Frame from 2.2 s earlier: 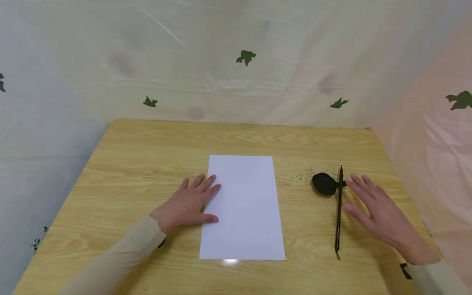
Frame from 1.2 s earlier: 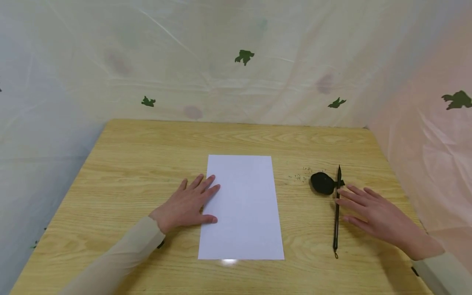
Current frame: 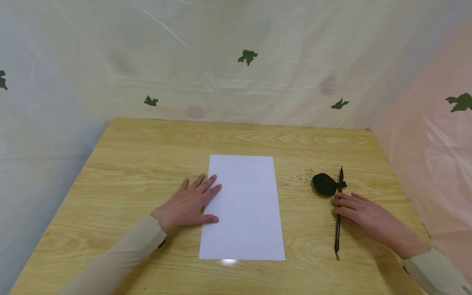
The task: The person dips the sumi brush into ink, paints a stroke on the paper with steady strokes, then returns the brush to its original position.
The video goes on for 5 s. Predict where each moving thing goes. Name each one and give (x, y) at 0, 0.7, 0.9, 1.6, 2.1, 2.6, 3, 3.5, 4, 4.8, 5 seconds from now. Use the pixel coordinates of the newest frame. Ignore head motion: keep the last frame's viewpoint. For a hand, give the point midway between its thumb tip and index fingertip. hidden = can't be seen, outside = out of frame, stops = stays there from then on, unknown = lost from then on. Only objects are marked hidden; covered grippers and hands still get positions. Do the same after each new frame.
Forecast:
dark wooden sumi brush: (339, 212) (340, 212) (341, 212) (354, 197) (361, 192) (372, 185) (385, 174) (391, 166) (387, 161) (377, 161) (376, 161)
right hand: (337, 214) (341, 215) (344, 214) (356, 202) (361, 189) (366, 179) (374, 169) (378, 165) (378, 160) (371, 159) (370, 160)

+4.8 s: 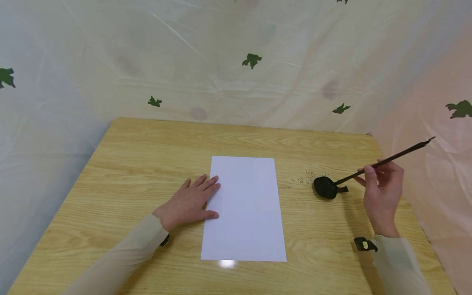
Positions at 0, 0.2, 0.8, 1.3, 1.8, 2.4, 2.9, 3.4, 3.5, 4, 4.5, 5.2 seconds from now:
dark wooden sumi brush: (378, 165) (376, 165) (373, 166) (371, 167) (373, 167) (380, 167) (382, 168) (387, 169) (389, 169) (385, 174) (384, 176) (390, 175)
right hand: (372, 163) (371, 163) (369, 163) (369, 164) (370, 164) (374, 166) (376, 167) (381, 167) (381, 168) (376, 173) (377, 174) (384, 174)

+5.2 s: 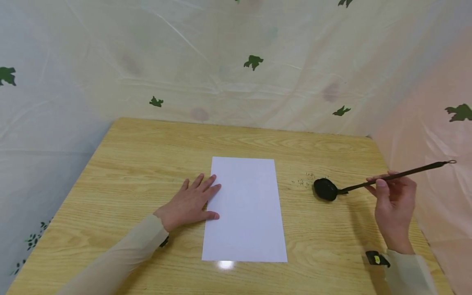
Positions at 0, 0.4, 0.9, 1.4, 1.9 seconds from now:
dark wooden sumi brush: (390, 177) (391, 175) (395, 174) (385, 170) (362, 164)
right hand: (384, 176) (384, 175) (386, 174) (377, 169) (355, 163)

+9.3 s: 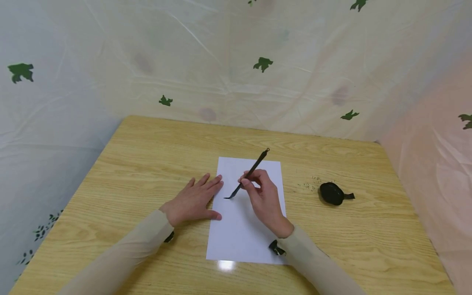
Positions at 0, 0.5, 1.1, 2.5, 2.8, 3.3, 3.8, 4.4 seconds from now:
dark wooden sumi brush: (249, 174) (251, 174) (254, 174) (261, 176) (262, 176) (264, 177) (267, 177) (269, 177)
right hand: (243, 178) (246, 179) (249, 179) (255, 180) (257, 180) (259, 181) (261, 181) (264, 181)

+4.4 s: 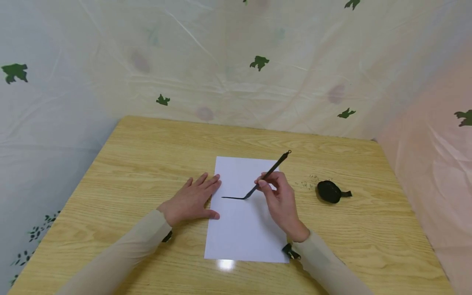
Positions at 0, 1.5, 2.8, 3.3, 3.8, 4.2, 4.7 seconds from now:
dark wooden sumi brush: (266, 175) (274, 177) (280, 178) (284, 178) (286, 179) (289, 179) (292, 179)
right hand: (261, 180) (268, 181) (275, 182) (278, 182) (281, 182) (283, 182) (287, 182)

